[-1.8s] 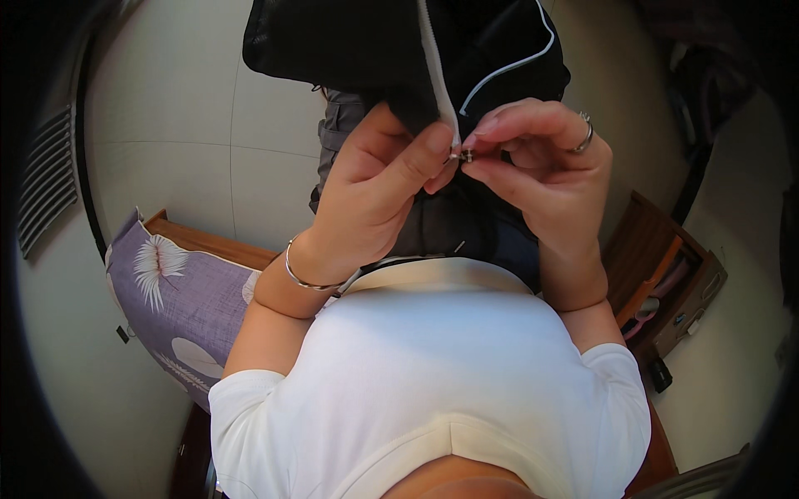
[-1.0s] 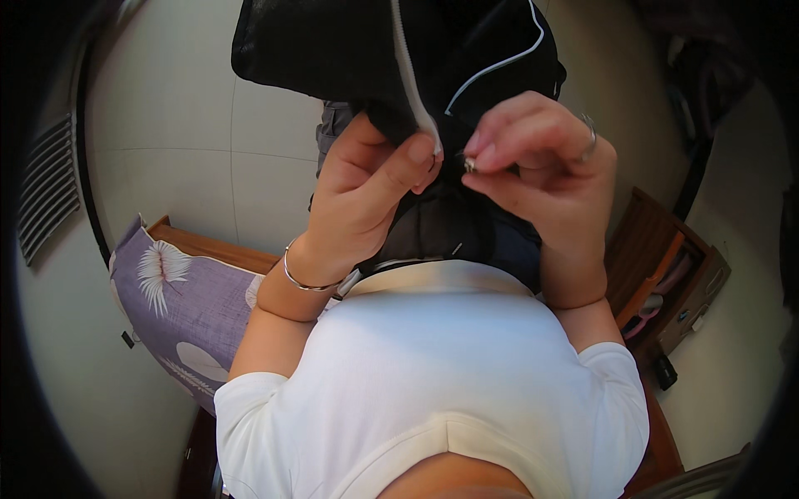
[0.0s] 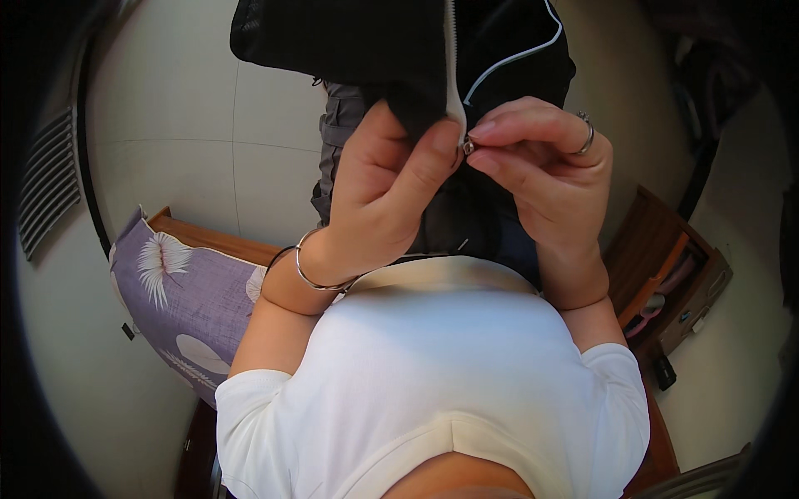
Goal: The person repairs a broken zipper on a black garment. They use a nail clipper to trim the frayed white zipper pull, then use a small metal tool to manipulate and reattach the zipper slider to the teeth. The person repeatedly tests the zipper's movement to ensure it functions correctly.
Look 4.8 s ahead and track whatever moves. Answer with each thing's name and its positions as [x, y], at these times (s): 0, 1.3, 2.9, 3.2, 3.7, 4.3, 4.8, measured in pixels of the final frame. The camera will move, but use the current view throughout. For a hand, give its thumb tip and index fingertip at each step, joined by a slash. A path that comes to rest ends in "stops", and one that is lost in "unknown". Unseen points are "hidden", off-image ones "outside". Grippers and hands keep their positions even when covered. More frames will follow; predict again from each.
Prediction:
metal zipper slider: [468, 146] [461, 140] [462, 138] [464, 138] [458, 136] [458, 130] [452, 131]
left hand: [442, 139]/[456, 120] [429, 134]/[448, 131] [439, 147]/[450, 105] [439, 147]/[451, 110] [440, 146]/[453, 109] [442, 147]/[448, 120] [429, 146]/[447, 124]
right hand: [483, 162]/[483, 135] [475, 156]/[481, 139] [481, 153]/[483, 131] [484, 153]/[484, 134] [476, 147]/[478, 131] [474, 146]/[500, 109] [470, 144]/[497, 118]

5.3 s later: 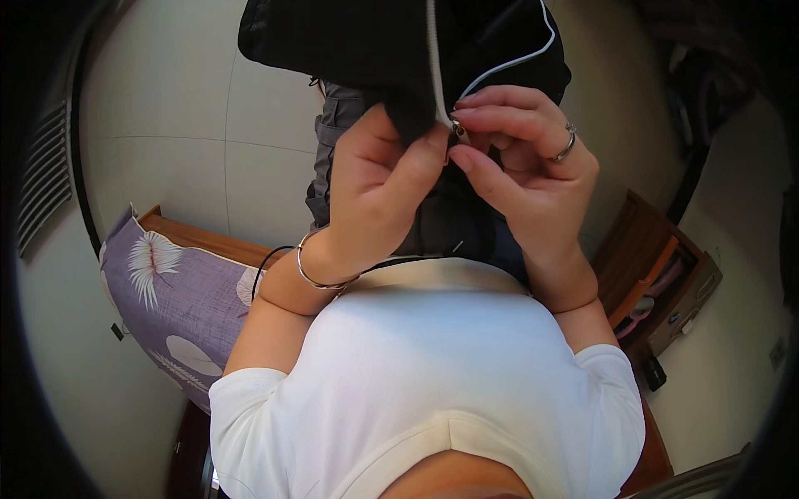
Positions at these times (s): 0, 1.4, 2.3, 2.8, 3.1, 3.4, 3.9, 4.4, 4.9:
metal zipper slider: [458, 130] [451, 179] [460, 170] [461, 166] [463, 166] [458, 166] [454, 167] [449, 160] [442, 154]
left hand: [433, 133]/[452, 121] [435, 165]/[447, 175] [441, 169]/[452, 189] [438, 164]/[461, 165] [441, 177]/[472, 161] [440, 168]/[430, 190] [436, 169]/[412, 205] [435, 163]/[408, 203] [419, 155]/[381, 191]
right hand: [461, 149]/[468, 123] [476, 196]/[474, 183] [462, 166]/[499, 171] [462, 169]/[498, 172] [464, 170]/[497, 172] [466, 173]/[491, 171] [467, 173]/[493, 179] [468, 165]/[488, 170] [464, 153]/[491, 157]

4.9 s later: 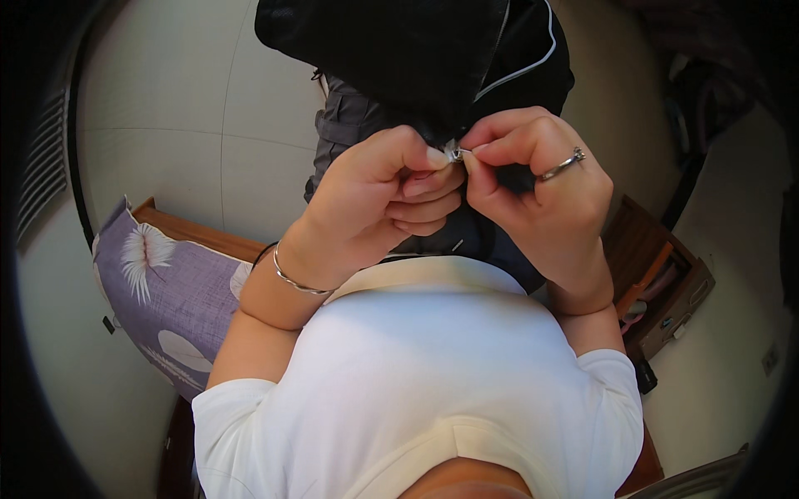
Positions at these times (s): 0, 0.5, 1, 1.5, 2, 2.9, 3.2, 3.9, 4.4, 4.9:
metal zipper slider: [454, 155] [452, 150] [452, 176] [459, 168] [458, 172] [459, 155] [447, 163] [446, 159] [470, 150] [455, 159]
left hand: [430, 155]/[391, 189] [435, 160]/[398, 192] [427, 174]/[384, 208] [426, 174]/[408, 207] [431, 177]/[413, 210] [431, 169]/[459, 137] [422, 166]/[426, 178] [425, 165]/[408, 192] [432, 150]/[451, 172] [430, 159]/[461, 175]
right hand: [475, 155]/[505, 160] [473, 160]/[498, 164] [465, 177]/[471, 157] [466, 179]/[480, 155] [488, 177]/[487, 164] [468, 158]/[491, 150] [458, 170]/[487, 161] [459, 160]/[487, 160] [461, 158]/[484, 152] [464, 158]/[487, 145]

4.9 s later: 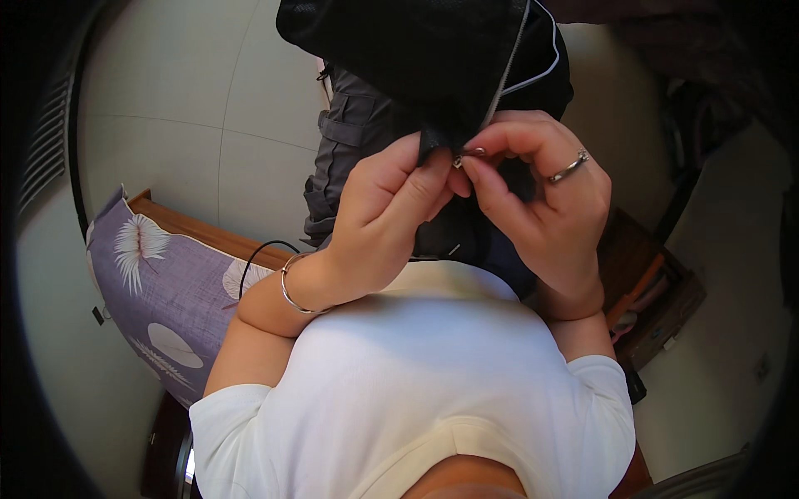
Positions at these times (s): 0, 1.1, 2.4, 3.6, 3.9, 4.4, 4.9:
black garment with white zipper: [431, 60] [420, 58] [434, 23] outside outside outside outside
metal zipper slider: [461, 160] [455, 158] [492, 130] [487, 76] [494, 96] [470, 74] [484, 85]
left hand: [436, 158]/[465, 176] [442, 166]/[426, 200] [453, 135]/[462, 124] [460, 97]/[465, 68] [469, 100]/[477, 75] [457, 96]/[455, 62] [448, 100]/[453, 76]
right hand: [469, 159]/[492, 148] [465, 154]/[488, 150] [519, 123]/[513, 87] [498, 89]/[524, 74] [507, 97]/[543, 86] [492, 105]/[522, 66] [501, 100]/[506, 60]

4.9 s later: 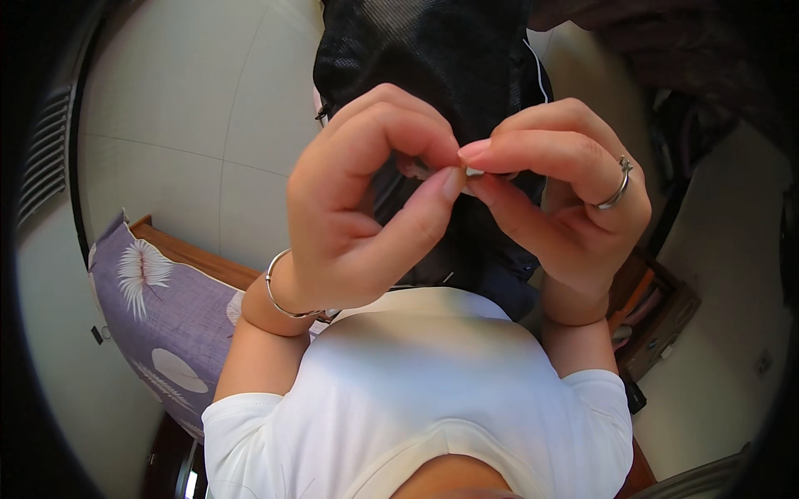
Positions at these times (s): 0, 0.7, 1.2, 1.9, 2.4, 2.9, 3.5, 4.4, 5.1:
black garment with white zipper: [431, 62] [438, 68] [436, 74] [462, 63] [470, 57] [449, 57] [443, 64] [573, 110] [576, 108]
metal zipper slider: [469, 171] [493, 179] [500, 193] [519, 177] [531, 160] [500, 171] [500, 184] hidden hidden
wooden nightstand drawer: [633, 306] [633, 306] [633, 306] [633, 306] [633, 306] [633, 306] [633, 306] [622, 318] [612, 329]
left hand: [440, 183]/[444, 165] [448, 174]/[467, 172] [460, 181]/[478, 184] [497, 166]/[502, 162] [496, 153]/[519, 145] [484, 163]/[482, 165] [488, 167]/[484, 170] [487, 137]/[494, 123] [512, 85]/[506, 70]
right hand: [484, 178]/[487, 154] [503, 187]/[506, 164] [494, 193]/[512, 184] [517, 180]/[541, 183] [516, 172]/[553, 162] [495, 179]/[522, 146] [493, 194]/[516, 163] [625, 305]/[632, 311] [621, 306]/[631, 314]

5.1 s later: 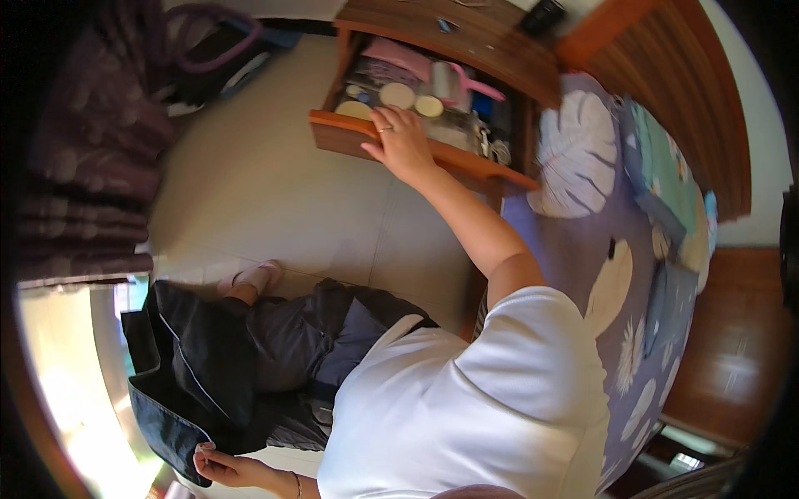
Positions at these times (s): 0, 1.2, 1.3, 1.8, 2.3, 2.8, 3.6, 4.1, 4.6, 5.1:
black garment with white zipper: [190, 372] [211, 381] [211, 379] [176, 411] [185, 466] [183, 449] stops
metal zipper slider: hidden hidden hidden hidden [215, 472] [209, 454] [206, 457] stops
thin metal needle tool: hidden hidden hidden hidden [200, 470] [195, 453] stops
left hand: [203, 455]/[200, 449] [190, 443]/[182, 432] [192, 442]/[186, 433] [207, 462]/[201, 458] [216, 468]/[210, 476] [214, 453]/[209, 462] [212, 453]/[209, 460] [209, 456]/[206, 466] stops
right hand: [370, 141]/[379, 118] [588, 301]/[591, 303] [593, 302]/[596, 303] [231, 322]/[197, 324] [209, 477]/[198, 468] [206, 457]/[192, 455] [207, 456]/[191, 455] [204, 455]/[193, 451] [198, 461]/[191, 454] [207, 460]/[194, 458]

